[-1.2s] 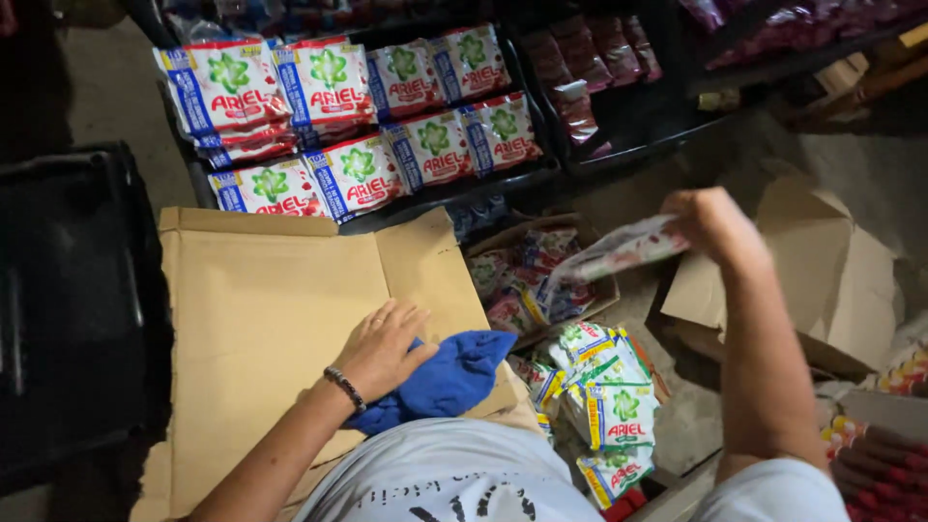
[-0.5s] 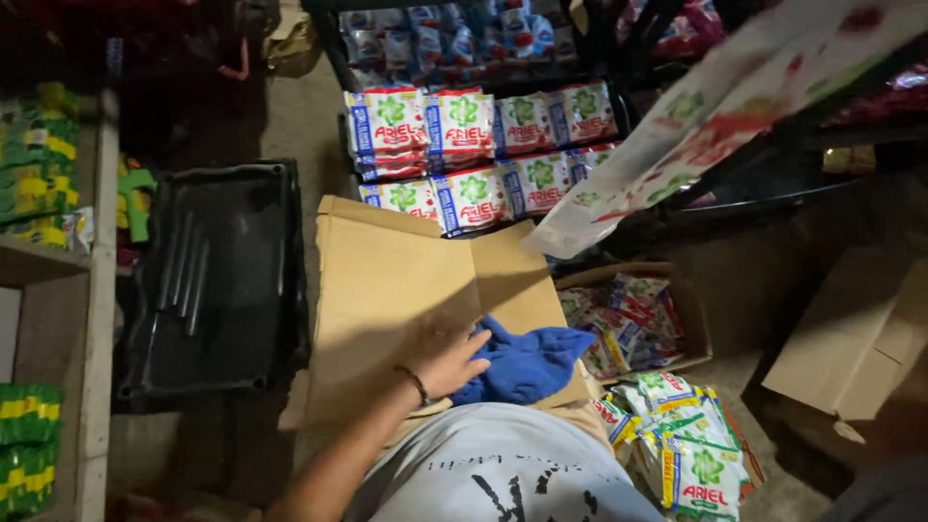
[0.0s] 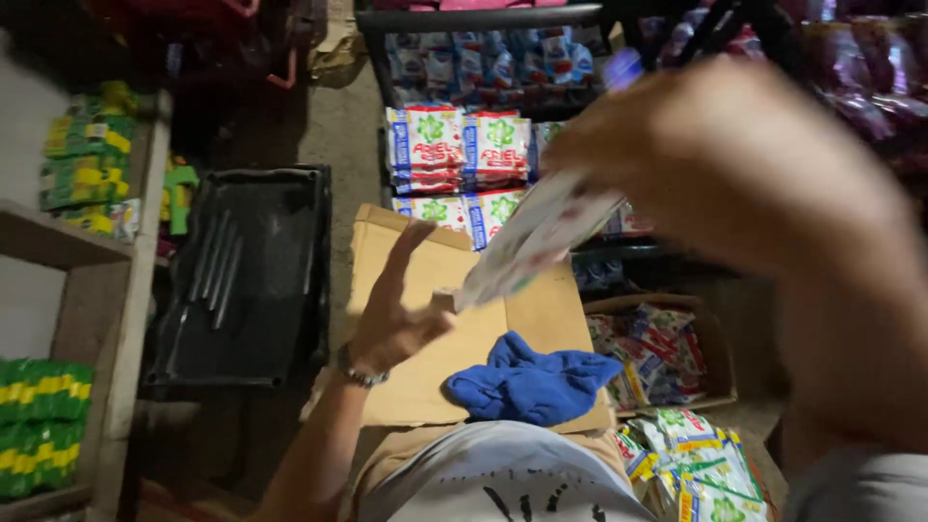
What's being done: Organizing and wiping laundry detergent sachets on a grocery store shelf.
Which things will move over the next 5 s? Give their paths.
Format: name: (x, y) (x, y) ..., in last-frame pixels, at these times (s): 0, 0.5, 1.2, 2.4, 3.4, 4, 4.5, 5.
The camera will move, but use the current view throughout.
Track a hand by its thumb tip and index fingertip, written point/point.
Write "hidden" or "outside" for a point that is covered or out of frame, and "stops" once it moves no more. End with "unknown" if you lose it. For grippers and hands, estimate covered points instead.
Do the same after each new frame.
strip of red and white Ariel detergent sachets: (544, 225) (472, 289) (485, 280) (488, 278) (478, 276) (463, 288) (431, 253) (379, 208)
blue wiping cloth: (532, 383) (532, 383) (532, 383) (532, 383) (532, 383) (532, 383) (532, 383) (522, 351)
left hand: (456, 322)/(432, 232) (452, 293)/(457, 272) (421, 268)/(423, 253) (455, 302)/(459, 287) (438, 311)/(415, 306) (441, 365)/(451, 324) (384, 277)/(403, 247) (330, 231)/(351, 193)
right hand: (606, 176)/(564, 173) (446, 243)/(439, 194) (515, 255)/(521, 221) (520, 299)/(526, 240) (520, 292)/(520, 290) (498, 285)/(499, 283) (538, 228)/(558, 205) (463, 373)/(457, 350)

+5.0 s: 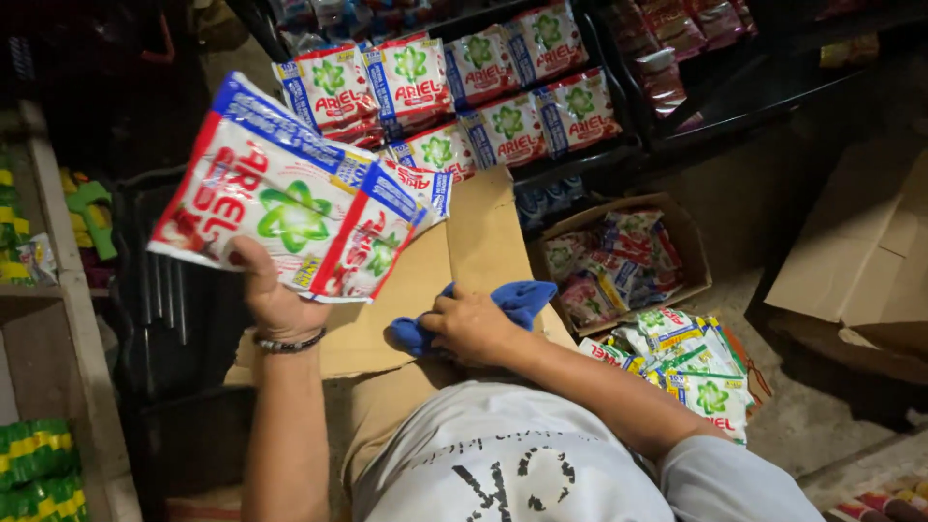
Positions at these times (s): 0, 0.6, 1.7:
strip of red and white Ariel detergent sachets: (290, 203) (408, 206) (413, 270)
blue wiping cloth: (486, 312) (412, 275) (402, 203)
left hand: (238, 244)/(255, 193) (351, 248)/(401, 226) (353, 261)/(408, 238)
right hand: (438, 345)/(425, 324) (380, 297)/(365, 261) (378, 192)/(379, 163)

